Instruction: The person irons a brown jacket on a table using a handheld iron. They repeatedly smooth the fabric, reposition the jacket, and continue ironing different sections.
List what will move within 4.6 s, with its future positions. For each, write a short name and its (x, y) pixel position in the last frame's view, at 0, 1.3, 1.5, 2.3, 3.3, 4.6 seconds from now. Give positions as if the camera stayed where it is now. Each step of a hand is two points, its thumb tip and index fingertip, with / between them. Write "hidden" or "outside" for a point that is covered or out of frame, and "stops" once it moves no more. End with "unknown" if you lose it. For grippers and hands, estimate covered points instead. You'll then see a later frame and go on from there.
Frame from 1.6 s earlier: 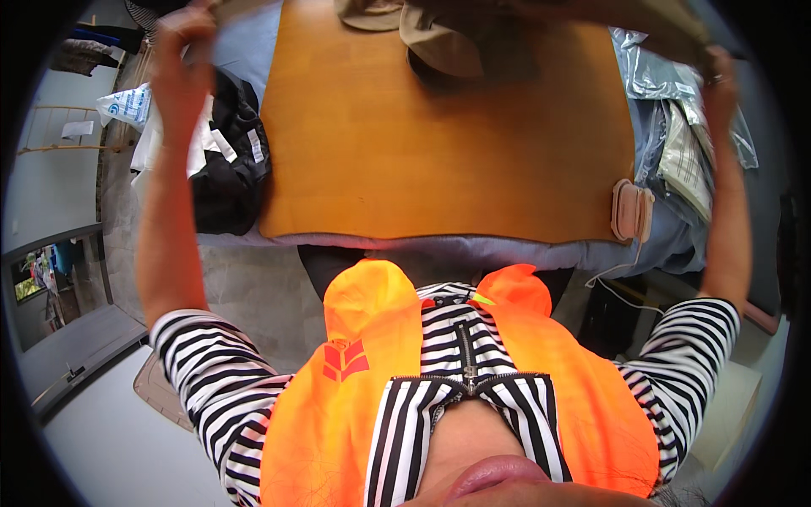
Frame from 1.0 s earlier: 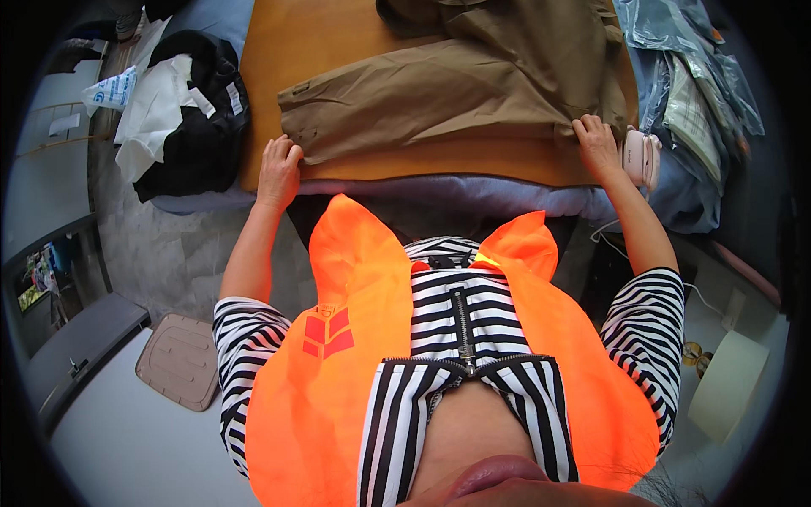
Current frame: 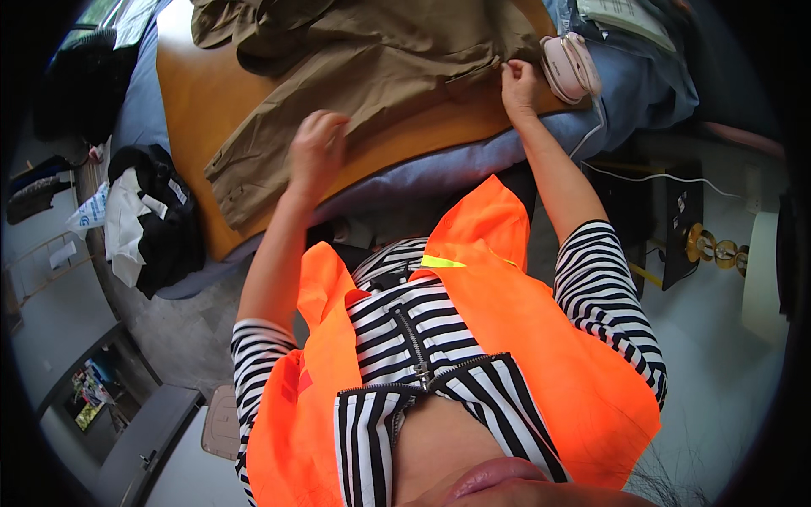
brown jacket: (387, 53) (390, 52) (390, 55) (368, 72) (370, 79) (367, 52)
left hand: (342, 129)/(342, 123) (439, 89)/(432, 81) (443, 98)/(440, 83) (446, 106)/(442, 83) (446, 104)/(439, 80) (294, 133)/(269, 128)
right hand: (500, 61)/(507, 62) (486, 61)/(492, 61) (462, 68)/(465, 65) (440, 41)/(440, 34) (433, 47)/(433, 41) (373, 88)/(363, 78)

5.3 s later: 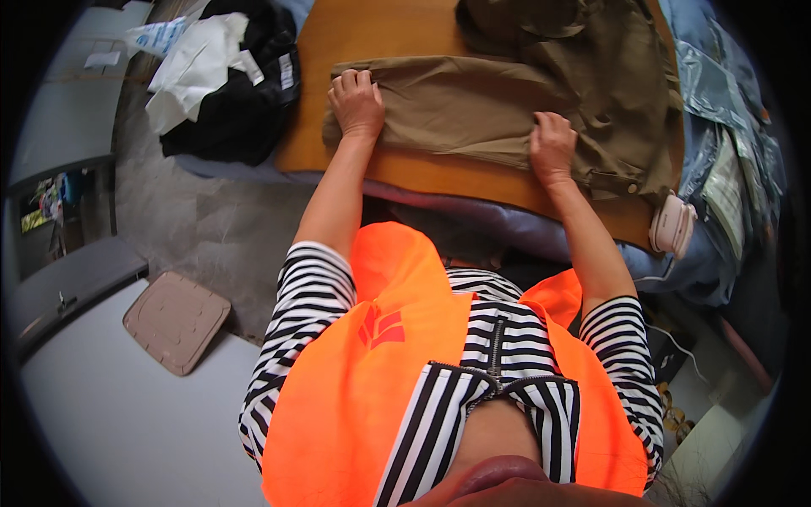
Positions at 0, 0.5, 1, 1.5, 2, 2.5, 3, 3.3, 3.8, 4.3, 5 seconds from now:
brown jacket: (551, 86) (571, 84) (554, 84) (553, 86) (562, 95) (562, 94) (563, 96) (562, 92) (562, 93) (560, 95) (559, 108)
left hand: (379, 85)/(371, 78) (400, 92)/(392, 71) (401, 94)/(393, 72) (402, 94)/(393, 74) (403, 94)/(393, 73) (401, 96)/(389, 73) stops
right hand: (535, 127)/(534, 111) (515, 57)/(506, 56) (550, 48)/(549, 46) (529, 45)/(533, 40) (477, 100)/(495, 72) (529, 95)/(548, 75) (561, 50)/(575, 45) (581, 52)/(589, 57) (599, 58)/(602, 62) (513, 123)/(524, 99) (499, 146)/(505, 122)

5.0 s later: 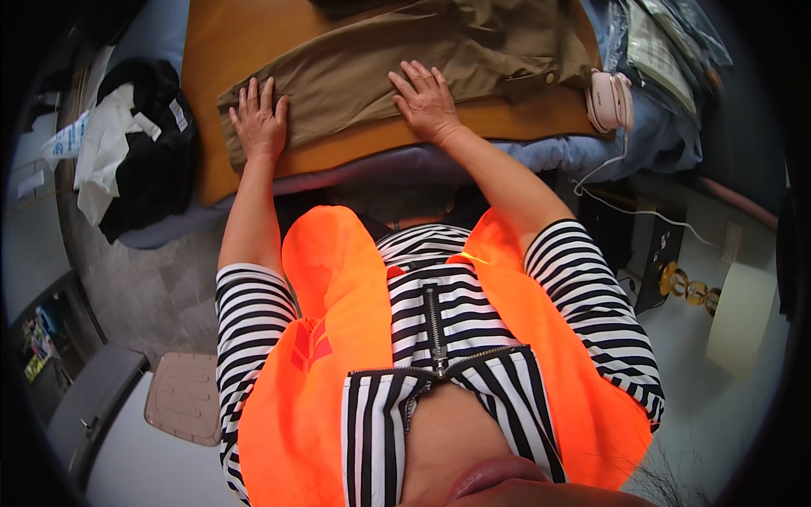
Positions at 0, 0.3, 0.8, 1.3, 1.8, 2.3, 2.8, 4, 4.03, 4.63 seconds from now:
pink handheld iron: (610, 100) (610, 100) (610, 100) (610, 100) (601, 100) (600, 89) (353, 84) (420, 66) (423, 65) (465, 67)
right hand: (398, 95)/(395, 70) (451, 101)/(465, 74) (488, 111)/(500, 88) (550, 71)/(565, 62) (606, 80)/(622, 92) (606, 82)/(616, 77) (352, 82)/(362, 63) (414, 59)/(433, 46) (418, 59)/(436, 45) (464, 58)/(479, 46)

